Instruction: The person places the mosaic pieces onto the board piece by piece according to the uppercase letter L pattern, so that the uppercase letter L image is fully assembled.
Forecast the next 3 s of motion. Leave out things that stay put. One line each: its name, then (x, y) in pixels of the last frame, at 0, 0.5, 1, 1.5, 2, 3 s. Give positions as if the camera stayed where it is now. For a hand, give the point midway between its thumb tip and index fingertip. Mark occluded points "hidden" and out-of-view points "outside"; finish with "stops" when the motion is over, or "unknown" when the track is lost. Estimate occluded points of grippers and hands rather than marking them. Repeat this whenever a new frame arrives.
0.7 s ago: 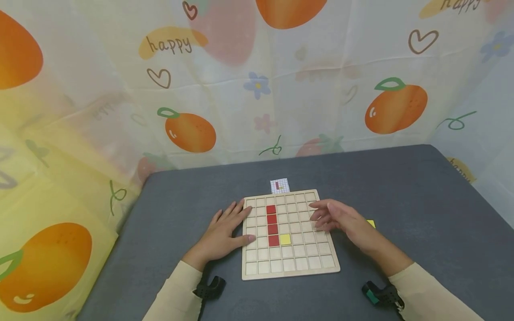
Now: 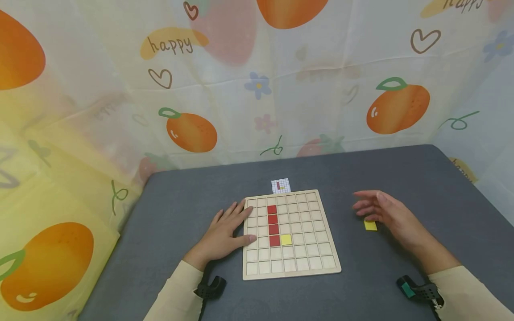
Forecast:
yellow square mosaic tile: (370, 226) (370, 226) (369, 224) (371, 220) (358, 218) (312, 234)
right hand: (357, 195) (358, 212) (358, 223) (357, 220) (348, 219) (308, 231)

